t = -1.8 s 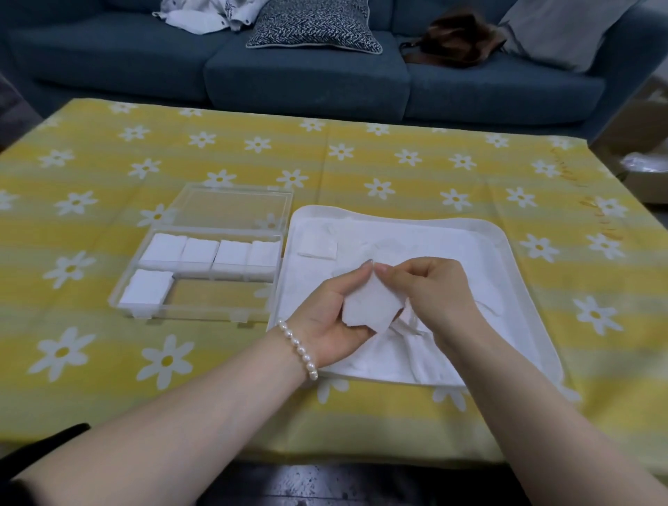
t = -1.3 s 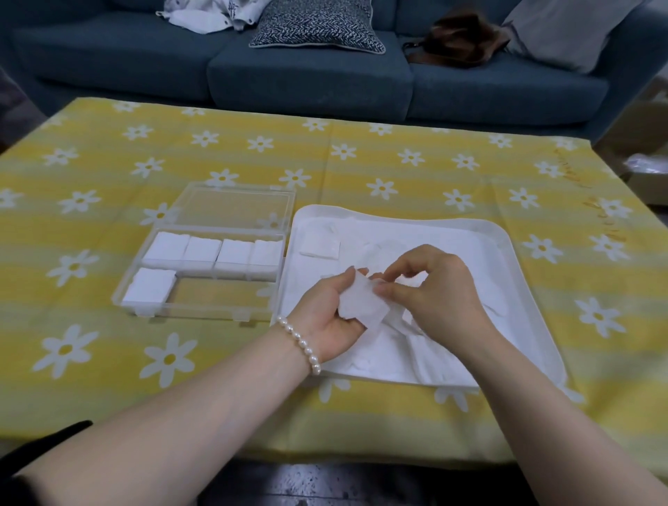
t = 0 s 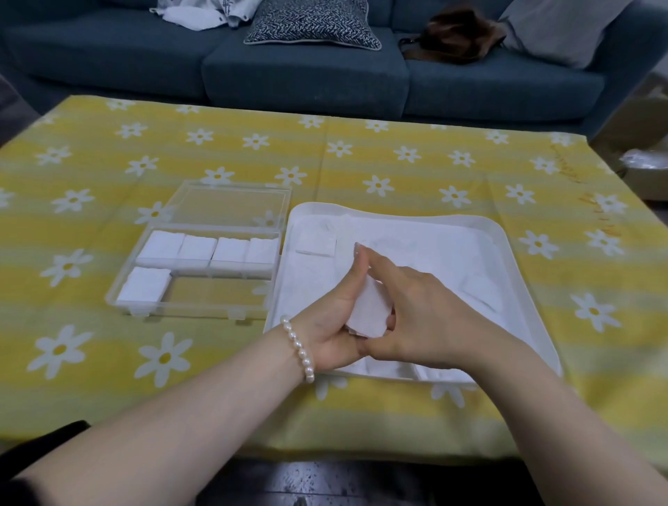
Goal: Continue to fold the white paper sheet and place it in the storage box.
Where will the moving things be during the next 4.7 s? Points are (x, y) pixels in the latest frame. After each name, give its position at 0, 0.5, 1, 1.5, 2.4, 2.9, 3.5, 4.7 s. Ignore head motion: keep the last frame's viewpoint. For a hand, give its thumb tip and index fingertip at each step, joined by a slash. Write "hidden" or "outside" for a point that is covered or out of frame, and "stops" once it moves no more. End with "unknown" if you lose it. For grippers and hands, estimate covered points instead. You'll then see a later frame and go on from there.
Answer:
stack of white paper squares: (369, 309) (373, 309) (373, 310) (372, 311) (369, 314) (371, 318) (399, 309) (386, 292)
left hand: (362, 242)/(411, 279) (366, 247)/(411, 282) (361, 242)/(416, 283) (358, 234)/(419, 281) (356, 238)/(423, 292) (352, 238)/(419, 305) (414, 335)/(427, 333) (406, 328)/(414, 314)
right hand: (351, 338)/(349, 239) (354, 344)/(352, 240) (354, 343)/(350, 238) (352, 341)/(348, 227) (341, 348)/(344, 228) (384, 298)/(382, 270) (404, 304)/(396, 263) (388, 282)/(389, 257)

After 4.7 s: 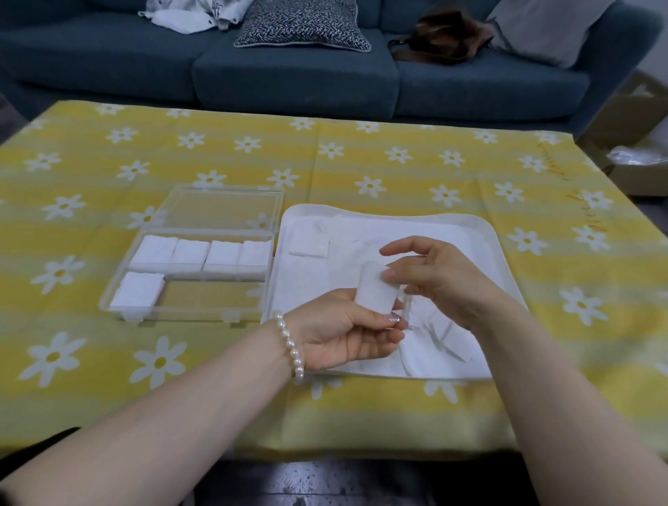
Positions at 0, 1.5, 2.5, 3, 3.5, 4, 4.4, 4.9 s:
stack of white paper squares: (378, 291) (372, 307) (354, 303) (382, 305) (381, 309) (361, 305) (364, 305) (379, 299)
left hand: (398, 326)/(406, 312) (381, 265)/(409, 279) (360, 300)/(369, 286) (386, 314)/(407, 296) (384, 304)/(404, 302) (364, 302)/(371, 299) (367, 300)/(376, 297) (381, 299)/(395, 290)
right hand: (380, 281)/(381, 257) (352, 332)/(358, 282) (423, 347)/(439, 337) (384, 307)/(410, 302) (399, 302)/(412, 294) (411, 316)/(415, 290) (424, 289)/(436, 287) (386, 289)/(406, 277)

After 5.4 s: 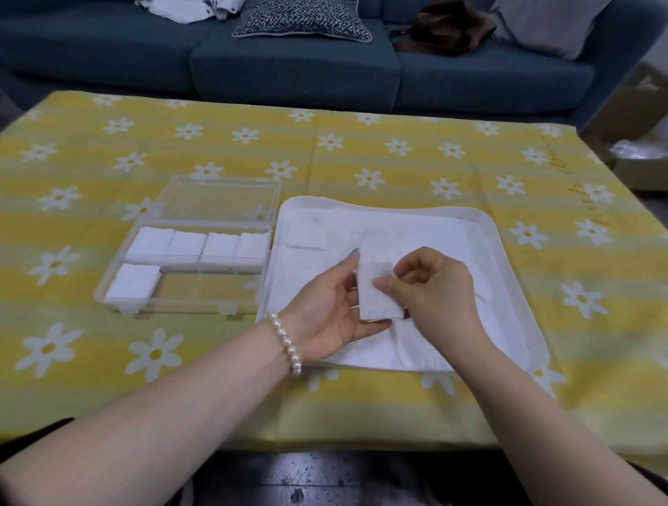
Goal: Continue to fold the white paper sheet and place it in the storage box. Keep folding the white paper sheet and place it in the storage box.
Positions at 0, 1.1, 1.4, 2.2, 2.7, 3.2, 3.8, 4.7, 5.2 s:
stack of white paper squares: (379, 291) (274, 289) (183, 250) (178, 273) (171, 283) stops
stack of white paper squares: hidden hidden hidden hidden hidden (390, 272) (406, 261) (399, 273) (397, 294)
left hand: (368, 261)/(395, 275) (281, 274)/(274, 260) (145, 231)/(148, 238) (160, 278)/(186, 278) (306, 280)/(315, 271) (362, 326)/(364, 312) (381, 295)/(380, 285) (402, 269)/(422, 256) (414, 263)/(419, 257)
right hand: (375, 278)/(394, 277) (280, 276)/(298, 265) (189, 263)/(207, 255) (182, 282)/(195, 275) (406, 307)/(400, 296) (399, 281)/(405, 259) (430, 281)/(421, 262) (421, 256)/(428, 253) (455, 243)/(452, 234)

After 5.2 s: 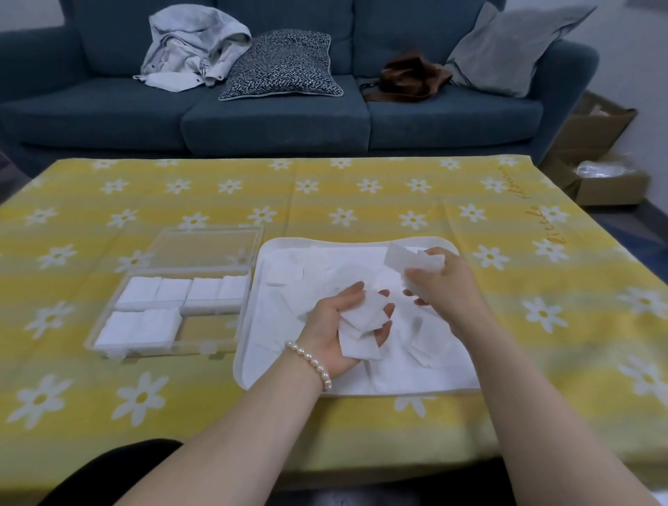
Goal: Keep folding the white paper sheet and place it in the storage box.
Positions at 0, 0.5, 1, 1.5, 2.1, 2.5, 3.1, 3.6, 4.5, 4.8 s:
stack of white paper squares: (362, 321) (360, 315) (354, 313) (340, 317) (355, 316) (356, 330) (357, 307) (349, 296) (349, 310) (355, 315)
left hand: (374, 292)/(381, 286) (376, 302)/(382, 284) (321, 269)/(369, 282) (329, 260)/(351, 265) (357, 277)/(369, 280) (340, 273)/(371, 291) (318, 254)/(360, 278) (340, 271)/(363, 275) (321, 256)/(373, 288) (332, 258)/(384, 294)
right hand: (411, 271)/(408, 263) (375, 280)/(389, 288) (367, 286)/(371, 296) (338, 304)/(358, 312) (363, 287)/(375, 295) (356, 310)/(367, 308) (351, 306)/(354, 290) (355, 300)/(359, 285) (356, 307)/(352, 291) (346, 359)/(347, 280)

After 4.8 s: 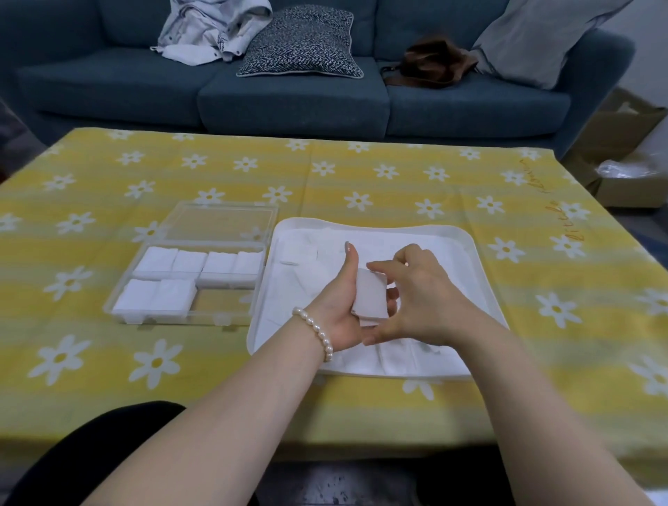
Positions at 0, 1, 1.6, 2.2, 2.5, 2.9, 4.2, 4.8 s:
stack of white paper squares: (371, 296) (373, 304) (377, 306) (378, 305) (381, 301) (374, 303) (379, 282) (380, 300)
left hand: (350, 239)/(401, 278) (362, 245)/(407, 281) (379, 254)/(415, 280) (376, 252)/(414, 279) (358, 254)/(416, 294) (350, 252)/(409, 298) (403, 306)/(421, 299) (399, 306)/(410, 306)
right hand: (360, 338)/(364, 261) (361, 335)/(361, 268) (352, 332)/(368, 286) (359, 328)/(372, 294) (367, 323)/(376, 279) (411, 255)/(407, 277) (358, 272)/(386, 281) (374, 335)/(373, 257)

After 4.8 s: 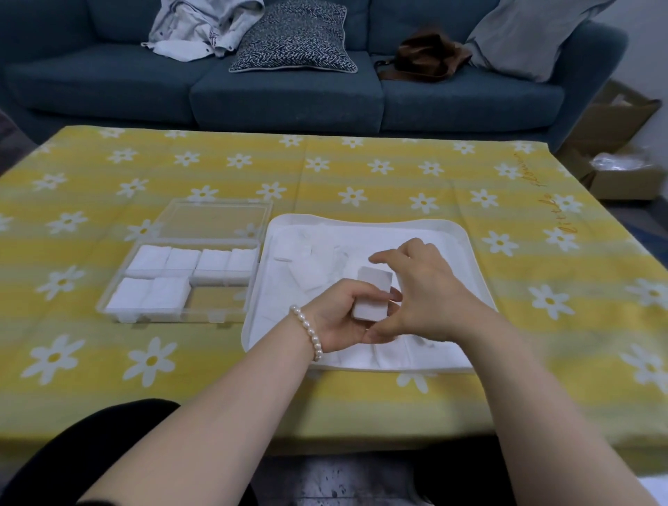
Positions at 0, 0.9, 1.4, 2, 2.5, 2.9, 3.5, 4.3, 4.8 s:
stack of white paper squares: (373, 294) (369, 305) (366, 296) (326, 276) (314, 298) (300, 289) (311, 292) (351, 288) (355, 294)
left hand: (392, 300)/(403, 300) (384, 290)/(400, 286) (381, 291)/(394, 283) (342, 258)/(345, 259) (329, 281)/(335, 284) (312, 274)/(317, 274) (323, 274)/(328, 275) (323, 241)/(373, 271) (329, 241)/(386, 275)
right hand: (367, 329)/(366, 251) (352, 326)/(357, 269) (381, 286)/(376, 239) (439, 268)/(418, 278) (372, 288)/(371, 261) (353, 310)/(375, 285) (382, 284)/(392, 289) (356, 280)/(363, 287) (344, 330)/(346, 259)

